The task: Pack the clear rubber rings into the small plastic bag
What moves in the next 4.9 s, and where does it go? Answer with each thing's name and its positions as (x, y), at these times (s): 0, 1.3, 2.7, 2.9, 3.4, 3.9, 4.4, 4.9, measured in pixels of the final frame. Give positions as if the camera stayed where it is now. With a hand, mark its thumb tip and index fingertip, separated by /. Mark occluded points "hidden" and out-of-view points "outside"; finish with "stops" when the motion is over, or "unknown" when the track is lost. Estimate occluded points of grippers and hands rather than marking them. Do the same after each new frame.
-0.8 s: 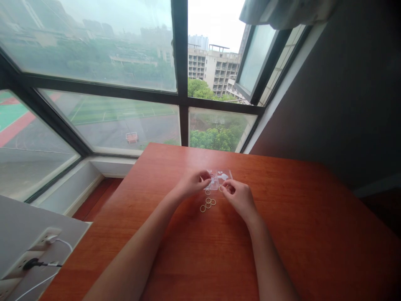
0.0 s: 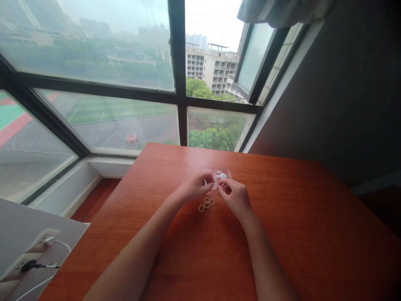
pale rubber ring: (212, 201) (212, 201) (212, 201) (212, 201) (212, 201) (212, 201) (213, 201) (215, 194)
pale rubber ring: (207, 200) (207, 201) (216, 182) (216, 184) hidden hidden hidden hidden
left hand: (211, 185)/(212, 188) (202, 178)/(203, 179) (214, 181)/(212, 184) (217, 185)/(215, 188) (210, 177)/(209, 179) (210, 178)/(210, 179) (206, 176)/(207, 177) (206, 180)/(207, 181)
right hand: (220, 187)/(219, 188) (214, 200)/(212, 202) (219, 185)/(219, 187) (219, 185)/(219, 187) (222, 182)/(223, 185) (221, 191)/(218, 193) (216, 200)/(215, 202) (218, 193)/(217, 194)

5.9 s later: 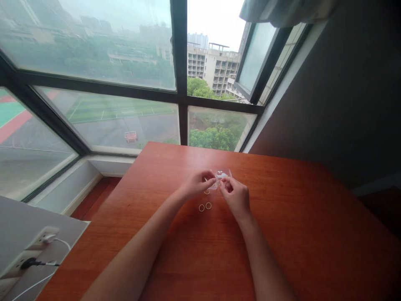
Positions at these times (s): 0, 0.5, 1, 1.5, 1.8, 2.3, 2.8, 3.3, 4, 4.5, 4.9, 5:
pale rubber ring: (208, 205) (208, 205) (208, 205) (208, 205) (208, 205) (208, 205) (208, 205) (208, 205) (208, 206) (216, 185) stops
pale rubber ring: (207, 191) (207, 191) (207, 191) (207, 191) (211, 191) (216, 184) hidden hidden hidden hidden hidden hidden
left hand: (216, 180)/(216, 182) (212, 176)/(211, 178) (207, 175)/(209, 175) (206, 173)/(207, 174) (207, 175)/(209, 176) (218, 180)/(216, 184) (213, 178)/(213, 179) (207, 175)/(209, 176) (206, 174)/(207, 175) (211, 178)/(212, 179) (217, 185)/(217, 187) (216, 184)/(217, 186)
right hand: (222, 183)/(221, 184) (223, 183)/(221, 183) (217, 188)/(215, 188) (211, 197)/(211, 198) (214, 194)/(213, 195) (220, 185)/(218, 185) (223, 182)/(222, 183) (222, 185)/(221, 185) (212, 204)/(211, 205) (222, 185)/(221, 185) stops

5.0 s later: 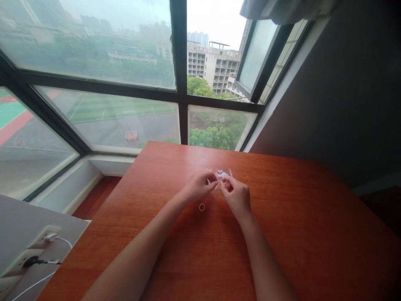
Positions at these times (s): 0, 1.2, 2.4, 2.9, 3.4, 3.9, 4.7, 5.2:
pale rubber ring: (202, 207) (201, 207) (219, 184) hidden hidden hidden hidden hidden
left hand: (217, 184)/(217, 186) (206, 174)/(207, 175) (220, 184)/(218, 187) (212, 177)/(212, 179) (210, 177)/(211, 177) (210, 178)/(206, 166) (206, 190)/(207, 171) (207, 190)/(207, 172)
right hand: (222, 183)/(222, 184) (206, 205)/(203, 205) (223, 183)/(222, 183) (226, 183)/(225, 183) (225, 185)/(224, 185) (223, 189)/(221, 187) (230, 185)/(231, 181) (227, 184)/(230, 172)

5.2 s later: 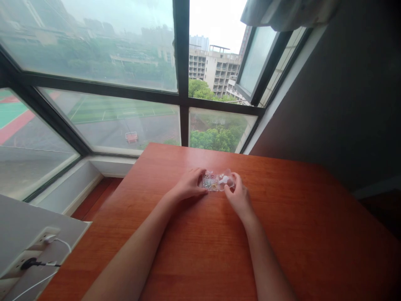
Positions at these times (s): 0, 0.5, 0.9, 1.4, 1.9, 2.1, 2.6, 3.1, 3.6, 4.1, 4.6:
clear plastic lid with white print: (226, 180) (218, 180) (218, 180) (217, 179) (214, 179) stops
right hand: (227, 186)/(231, 174) (218, 188)/(215, 180) (220, 187)/(222, 175) (217, 188)/(219, 177) (214, 189)/(216, 177) (214, 189)/(215, 177) (215, 189)/(214, 177) (215, 189)/(214, 177) (215, 189)/(215, 177) (217, 187)/(219, 175) (223, 185)/(219, 176)

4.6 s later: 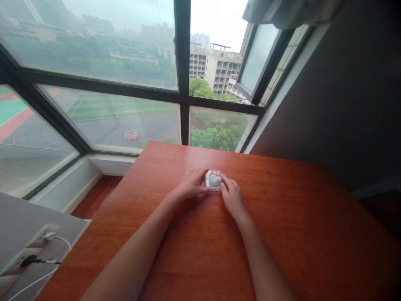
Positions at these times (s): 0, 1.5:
left hand: (211, 191)/(211, 173) (208, 175)/(207, 171)
right hand: (223, 184)/(219, 174) (211, 187)/(220, 184)

